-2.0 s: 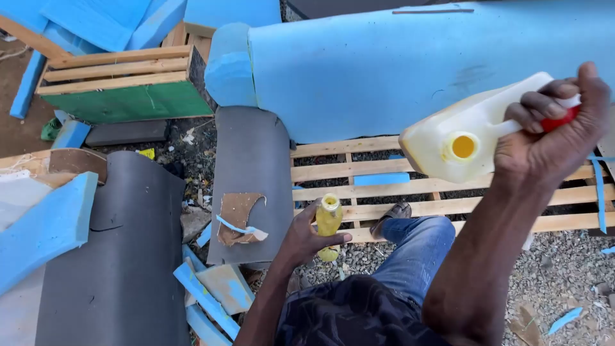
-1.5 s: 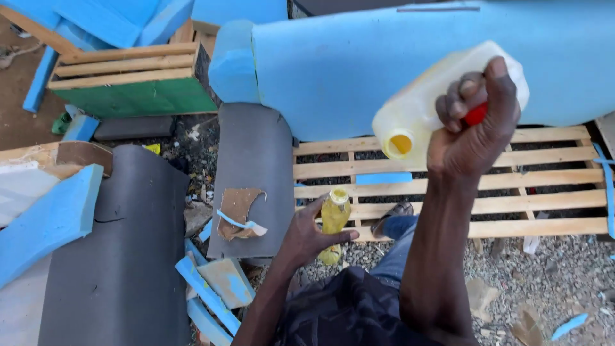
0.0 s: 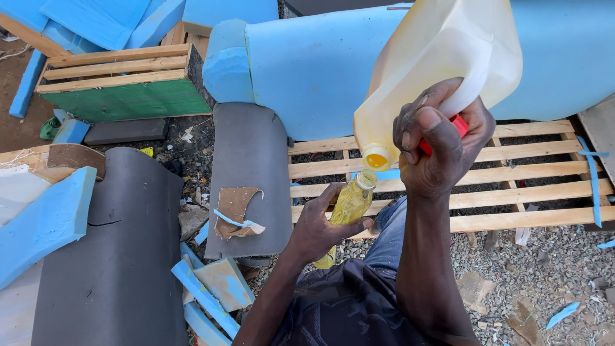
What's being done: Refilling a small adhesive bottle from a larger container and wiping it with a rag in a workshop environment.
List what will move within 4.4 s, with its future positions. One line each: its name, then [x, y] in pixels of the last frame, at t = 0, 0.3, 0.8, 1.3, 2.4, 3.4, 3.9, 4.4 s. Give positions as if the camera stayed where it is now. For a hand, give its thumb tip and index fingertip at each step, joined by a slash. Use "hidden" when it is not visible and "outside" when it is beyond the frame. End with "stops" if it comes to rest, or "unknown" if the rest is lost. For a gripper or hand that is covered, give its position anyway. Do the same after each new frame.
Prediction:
large translucent plastic adhesive jug: [437, 69] [437, 69] [429, 75] [438, 80] [443, 76] [441, 78] [447, 79] [449, 78]
red jug cap: [446, 134] [448, 139] [449, 145] [458, 145] [459, 144] [464, 143] [469, 144] [470, 143]
right hand: [422, 111]/[419, 117] [423, 117]/[423, 114] [423, 123]/[422, 122] [433, 124]/[429, 121] [433, 123]/[429, 120] [437, 120]/[432, 117] [442, 122]/[438, 118] [446, 121]/[440, 118]

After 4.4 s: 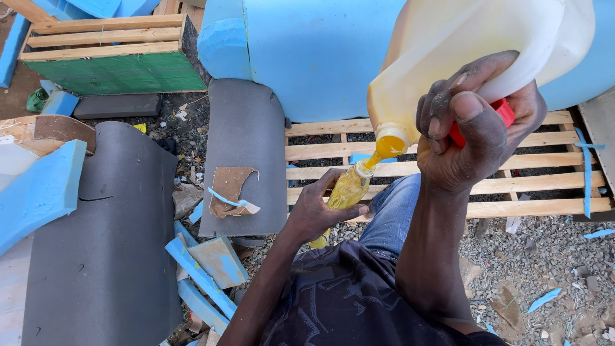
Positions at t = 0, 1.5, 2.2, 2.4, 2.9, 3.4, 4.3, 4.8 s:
large translucent plastic adhesive jug: [469, 46] [463, 46] [460, 48] [458, 48] [454, 51] [455, 53] [459, 53] [463, 57]
red jug cap: [485, 119] [488, 118] [487, 118] [486, 118] [485, 119] [486, 119] [493, 120] [498, 123]
right hand: [462, 94]/[454, 92] [462, 92]/[458, 90] [461, 94]/[457, 91] [460, 95]/[458, 91] [460, 96]/[457, 91] [459, 98]/[457, 92] [465, 98]/[463, 91] [470, 99]/[467, 93]

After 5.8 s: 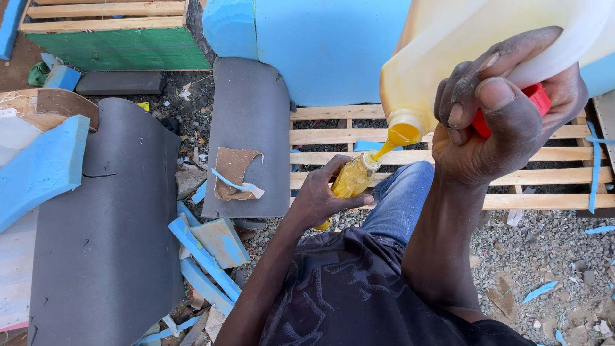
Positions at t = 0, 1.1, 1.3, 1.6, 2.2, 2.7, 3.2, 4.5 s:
large translucent plastic adhesive jug: [484, 33] [459, 22] [457, 21] [452, 20] [439, 15] outside outside [386, 58]
small clear bottle with yellow adhesive: [352, 181] [345, 178] [345, 177] [343, 177] [340, 175] [337, 174] [338, 172] [321, 173]
red jug cap: [516, 106] [497, 96] [496, 95] [493, 94] [479, 91] [469, 91] [459, 84] [407, 87]
left hand: [372, 201]/[358, 169] [365, 196]/[352, 162] [365, 196]/[351, 164] [364, 196]/[351, 162] [360, 193]/[348, 160] [359, 191]/[348, 159] [360, 190]/[348, 158] [345, 185]/[333, 155]
right hand: [488, 80]/[489, 76] [469, 73]/[468, 67] [467, 73]/[466, 67] [462, 69]/[463, 67] [448, 68]/[449, 63] [437, 67]/[433, 66] [428, 63]/[423, 57] [401, 55]/[396, 57]

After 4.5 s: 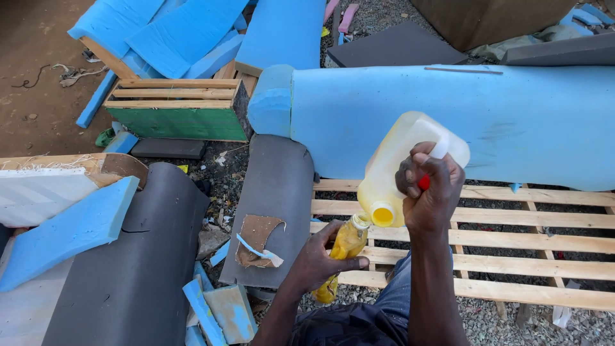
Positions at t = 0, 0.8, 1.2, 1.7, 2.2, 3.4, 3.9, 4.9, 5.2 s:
large translucent plastic adhesive jug: [406, 159] [370, 238] [368, 225] [360, 245] [446, 248] [480, 273] [481, 285] stops
small clear bottle with yellow adhesive: [345, 250] [239, 256] [232, 269] [267, 254] [319, 237] [454, 256] [452, 269] [460, 280] [457, 276]
red jug cap: [425, 182] [399, 210] [387, 207] [403, 209] [505, 236] [602, 296] outside outside outside
left hand: [367, 264]/[357, 233] [258, 250]/[243, 241] [250, 260]/[236, 250] [286, 250]/[275, 234] [341, 243]/[326, 231] [481, 274]/[476, 239] [476, 292]/[477, 246] [485, 306]/[483, 261] [483, 301]/[481, 257]
right hand: [419, 156]/[414, 157] [391, 193]/[393, 189] [368, 205]/[363, 204] [385, 206]/[373, 204] [480, 230]/[460, 218] [584, 270]/[612, 258] [580, 330]/[591, 344] outside outside

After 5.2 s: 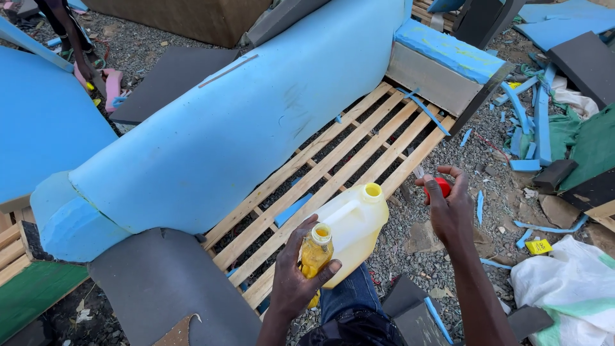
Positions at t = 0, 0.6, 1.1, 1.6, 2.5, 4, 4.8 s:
red jug cap: [439, 188] [426, 181] [440, 141] [436, 99] [438, 82] hidden [456, 67]
right hand: [430, 178]/[438, 170] [410, 180]/[438, 169] [423, 140]/[459, 110] [418, 100]/[461, 58] [421, 84]/[465, 37] [434, 62]/[456, 63] [460, 70]/[467, 81]

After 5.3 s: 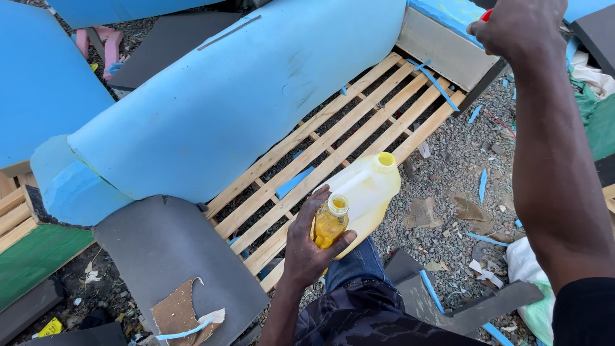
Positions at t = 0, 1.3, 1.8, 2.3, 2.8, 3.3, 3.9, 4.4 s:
small clear bottle with yellow adhesive: [330, 226] [324, 221] [322, 222] [319, 221] [314, 221] [315, 222] [324, 225] [326, 224]
red jug cap: [487, 16] [499, 7] [501, 2] [502, 2] [433, 80] [413, 136] [384, 157] [381, 157]
left hand: [354, 234]/[333, 195] [348, 228]/[327, 191] [346, 228]/[326, 193] [343, 229]/[323, 192] [338, 225]/[318, 191] [339, 227]/[320, 190] [349, 232]/[327, 193] [351, 232]/[331, 192]
right hand: [470, 24]/[497, 16] [474, 17]/outside [476, 10]/outside [479, 8]/[513, 8] [417, 91]/[443, 68] [404, 134]/[408, 129] [386, 171]/[371, 148] [369, 165]/[395, 171]

